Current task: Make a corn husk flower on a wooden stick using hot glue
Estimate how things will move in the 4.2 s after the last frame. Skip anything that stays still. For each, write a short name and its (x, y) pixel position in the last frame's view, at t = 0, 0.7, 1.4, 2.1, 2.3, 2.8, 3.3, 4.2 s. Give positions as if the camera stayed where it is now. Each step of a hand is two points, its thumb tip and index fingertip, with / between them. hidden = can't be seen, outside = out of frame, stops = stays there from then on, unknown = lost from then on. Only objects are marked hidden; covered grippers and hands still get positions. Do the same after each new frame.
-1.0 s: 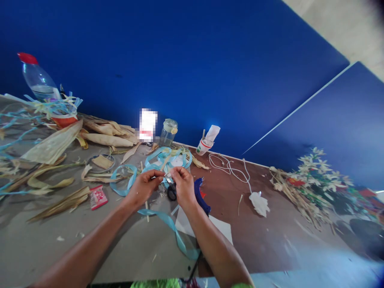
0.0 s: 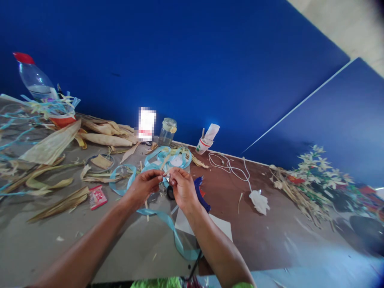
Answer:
left hand: (165, 177)/(164, 176) (166, 177)/(165, 177) (166, 177)/(165, 178) (158, 170)/(163, 173) (161, 172)/(161, 176) (159, 172)/(157, 176) (162, 173)/(158, 179) (163, 175)/(160, 177)
right hand: (172, 169)/(173, 176) (171, 170)/(171, 174) (169, 171)/(169, 175) (166, 175)/(166, 175) (168, 172)/(166, 175) (164, 176)/(165, 173) (165, 177)/(163, 176) (168, 178)/(162, 177)

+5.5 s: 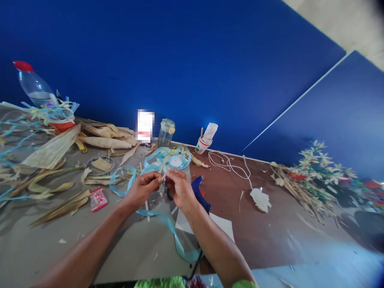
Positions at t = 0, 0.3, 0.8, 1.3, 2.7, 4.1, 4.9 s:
left hand: (163, 179)/(163, 183) (162, 178)/(162, 182) (161, 177)/(161, 180) (161, 177)/(159, 180) (164, 176)/(165, 178) (165, 178)/(163, 183) (161, 176)/(162, 172)
right hand: (167, 171)/(168, 177) (166, 173)/(169, 177) (172, 167)/(168, 175) (162, 178)/(164, 176) unknown

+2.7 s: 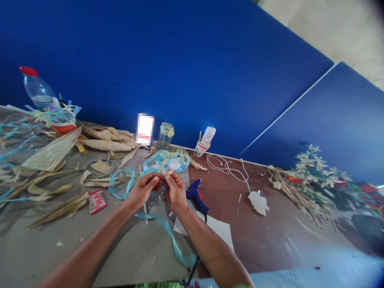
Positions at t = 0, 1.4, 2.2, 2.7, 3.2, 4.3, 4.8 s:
light blue ribbon: (166, 225) (166, 226) (165, 228) (166, 228) (164, 230) (144, 253) (143, 255)

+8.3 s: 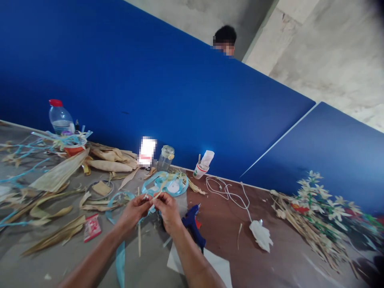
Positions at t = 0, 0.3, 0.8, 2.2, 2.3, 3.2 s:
light blue ribbon: (121, 258) (120, 259) (121, 259) (122, 261) (122, 262) (121, 276)
pale corn husk strip: (158, 194) (159, 193) (159, 194) (158, 201) (157, 201) (149, 203)
right hand: (154, 200)/(156, 199) (155, 200)/(159, 204) (160, 198)/(162, 199) (161, 198)/(164, 197) (158, 200)/(161, 200) (151, 209)/(153, 211)

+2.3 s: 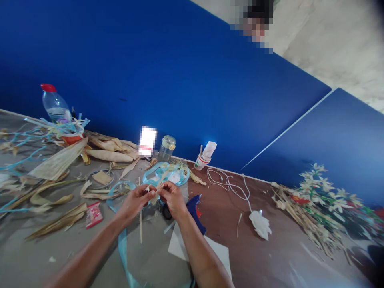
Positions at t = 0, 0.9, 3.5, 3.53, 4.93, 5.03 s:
light blue ribbon: (123, 248) (123, 261) (131, 284) (131, 284) (125, 279) (125, 280)
small corn husk flower on a stick: (148, 189) (140, 185) (130, 180) (129, 180) (133, 183) (134, 184)
pale corn husk strip: (158, 190) (150, 193) (141, 187) stops
black-handled scissors: (166, 210) hidden (164, 203) (165, 202) (144, 206) (144, 206)
left hand: (157, 191)/(155, 194) (151, 187)/(148, 190) (141, 180)/(137, 184) (141, 180)/(136, 184) (142, 180)/(137, 186) (143, 181)/(138, 186)
right hand: (158, 190)/(162, 190) (151, 198)/(153, 200) (169, 207)/(166, 201) (170, 207)/(166, 201) (138, 211)/(140, 204) (139, 211)/(141, 203)

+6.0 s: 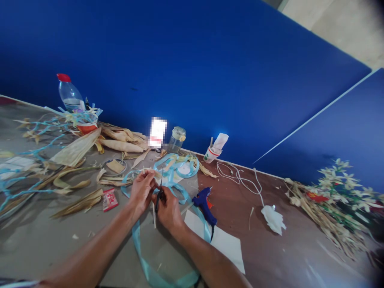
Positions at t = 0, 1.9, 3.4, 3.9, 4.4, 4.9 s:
pale corn husk strip: (157, 174) (163, 175) (164, 171) (160, 173) (158, 177) (157, 176)
black-handled scissors: (160, 193) (177, 184) (177, 183) (168, 190) stops
left hand: (158, 171)/(153, 175) (164, 175)/(163, 177) (163, 177)/(160, 177) (160, 178)/(157, 179) stops
right hand: (155, 196)/(155, 189) (170, 183)/(176, 175) (171, 186)/(171, 181) (163, 196)/(161, 189) (161, 197)/(160, 192) (160, 198)/(160, 192)

